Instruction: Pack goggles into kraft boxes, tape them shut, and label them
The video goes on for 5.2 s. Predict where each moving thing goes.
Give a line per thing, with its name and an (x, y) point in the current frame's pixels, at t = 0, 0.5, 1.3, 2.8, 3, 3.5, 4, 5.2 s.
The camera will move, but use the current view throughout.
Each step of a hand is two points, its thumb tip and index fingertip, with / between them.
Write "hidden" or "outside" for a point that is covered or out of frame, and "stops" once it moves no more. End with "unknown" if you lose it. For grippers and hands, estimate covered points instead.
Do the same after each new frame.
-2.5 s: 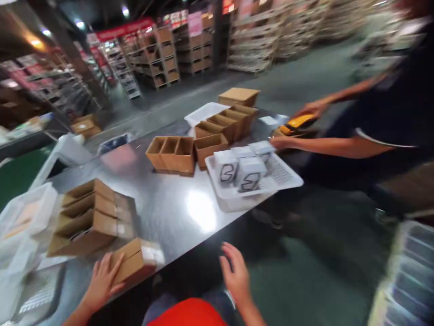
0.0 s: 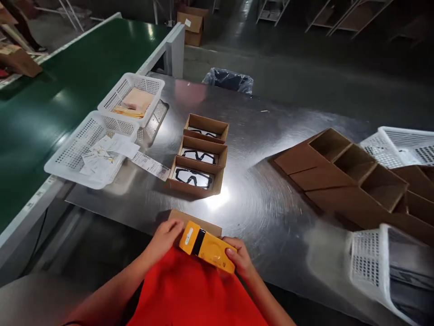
kraft box: (195, 226) (182, 226) (186, 228) (187, 234) (185, 232) (260, 257) (281, 205) (281, 205)
kraft box: (195, 178) (195, 178) (195, 178) (195, 178) (195, 178) (195, 178) (192, 183) (188, 232)
yellow tape dispenser: (207, 247) (191, 241) (188, 236) (252, 259) (235, 254) (346, 274) (305, 275) (231, 227)
left hand: (180, 221)/(182, 226) (150, 210)/(148, 218) (165, 230)/(167, 218) (210, 258)/(214, 224) (214, 257)/(219, 225) (270, 297)/(282, 270) (198, 203)/(199, 204) (177, 245)/(177, 223)
right hand: (227, 251)/(226, 259) (199, 237)/(211, 250) (188, 230)/(199, 244) (260, 262)/(262, 265) (242, 254)/(243, 255) (356, 285)/(358, 303) (306, 289)/(301, 286) (213, 236)/(222, 233)

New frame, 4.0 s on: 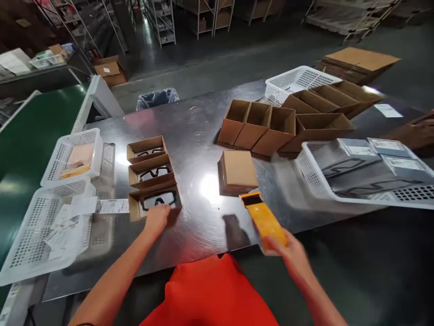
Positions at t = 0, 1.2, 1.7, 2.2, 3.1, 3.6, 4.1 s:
kraft box: (155, 201) (173, 247) (169, 249) (172, 244) (158, 240) (175, 242) (176, 241)
yellow tape dispenser: (263, 220) (206, 217) (200, 223) (163, 242) (165, 249) (163, 251) (161, 251)
left hand: (165, 216)/(169, 215) (168, 267)/(161, 246) (155, 250)/(147, 240) (150, 242)/(149, 230) (136, 239)/(138, 247) (145, 240)/(147, 249) (155, 263)/(151, 242)
right hand: (263, 232)/(265, 231) (195, 236)/(203, 227) (191, 240)/(201, 234) (179, 239)/(186, 247) (169, 246)/(184, 251) (162, 246)/(180, 251) (162, 246)/(179, 251)

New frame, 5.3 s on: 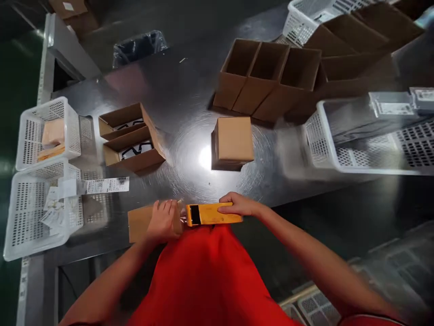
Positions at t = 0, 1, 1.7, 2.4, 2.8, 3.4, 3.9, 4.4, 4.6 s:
kraft box: (153, 222) (189, 189) (206, 147) stops
kraft box: (134, 150) (134, 150) (134, 150) (164, 230) (163, 226) (167, 221) (166, 225) (162, 218) (153, 220)
yellow tape dispenser: (212, 214) (262, 195) (270, 219) (186, 194) (187, 189) (185, 194) (184, 200) (154, 233) (154, 234)
left hand: (180, 231)/(177, 202) (170, 225)/(179, 215) (192, 148)/(183, 136) (134, 237)/(135, 221) (140, 218)/(115, 206) (149, 228)/(146, 225) (139, 228)/(135, 217) (125, 226)/(131, 218) (119, 226)/(132, 232)
right hand: (219, 211)/(231, 213) (263, 192)/(270, 206) (276, 219)/(270, 232) (182, 214)/(186, 200) (171, 218)/(184, 201) unknown

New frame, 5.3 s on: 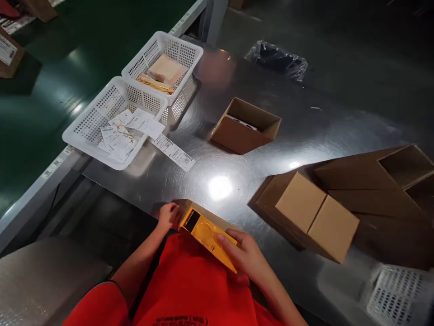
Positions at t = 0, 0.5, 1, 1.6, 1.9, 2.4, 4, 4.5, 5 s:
kraft box: (203, 223) (208, 225) (210, 228) (209, 232) (217, 235) (259, 234) (301, 206) stops
kraft box: (245, 127) (245, 127) (245, 127) (245, 127) (245, 127) (245, 127) (204, 240) (200, 236) (200, 229)
yellow tape dispenser: (210, 237) (209, 238) (238, 256) (274, 272) (267, 268) (308, 259) (271, 244) (263, 235) (252, 240)
left hand: (180, 205)/(178, 214) (186, 231)/(185, 208) (187, 237)/(198, 202) (232, 261)/(242, 230) (227, 258)/(239, 227) (237, 257)/(271, 256) (196, 243)/(202, 225) unknown
right hand: (216, 235)/(227, 250) (218, 238)/(226, 253) (249, 256)/(255, 271) (290, 277)/(290, 285) (270, 263)/(272, 273) (310, 267)/(307, 275) (261, 265)/(265, 251) (227, 244)/(248, 239) unknown

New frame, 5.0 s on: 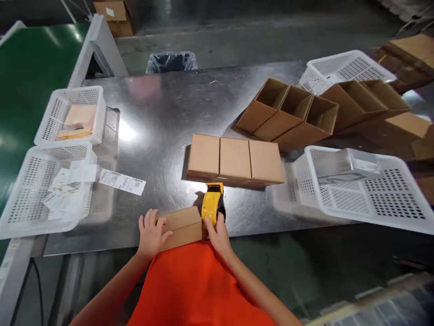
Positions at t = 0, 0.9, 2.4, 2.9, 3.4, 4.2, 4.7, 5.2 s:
kraft box: (180, 229) (176, 221) (177, 224) (174, 222) (174, 227) (172, 228) (161, 155) (165, 145)
yellow tape dispenser: (204, 211) (180, 235) (172, 235) (172, 235) (228, 226) (222, 226) (260, 227) (316, 202)
left hand: (169, 230)/(164, 226) (154, 226)/(152, 214) (158, 237)/(151, 221) (160, 247)/(157, 212) (177, 242)/(178, 209) (195, 242)/(198, 212) (153, 190)/(158, 184) (169, 155)/(167, 143)

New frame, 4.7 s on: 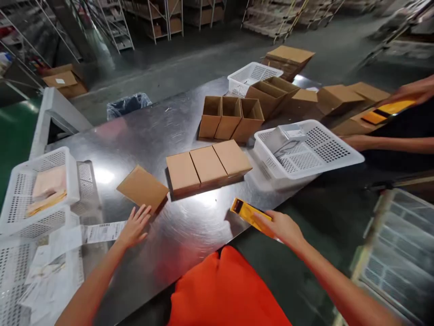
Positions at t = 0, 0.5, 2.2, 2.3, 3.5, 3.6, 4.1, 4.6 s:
kraft box: (144, 189) (146, 177) (137, 194) stops
yellow tape dispenser: (253, 217) (280, 177) (248, 171) stops
strip of shipping labels: (100, 233) (100, 233) (112, 215) (143, 211) (237, 194) (239, 191) (236, 201) (236, 213)
single shipping label: hidden hidden hidden hidden hidden hidden (223, 171) (215, 166)
left hand: (147, 227)/(149, 218) (152, 186)/(146, 175) (117, 228)/(119, 223) (132, 243)/(136, 235) (235, 177)/(228, 178) (236, 174)/(232, 178) (233, 184)/(231, 192) (238, 210)/(237, 222)
right hand: (255, 213)/(262, 223) (273, 183)/(279, 185) (202, 215)/(203, 212) (188, 218)/(186, 209) (231, 176)/(232, 176) (233, 174)/(234, 174) (217, 158)/(218, 159) (210, 171)/(204, 160)

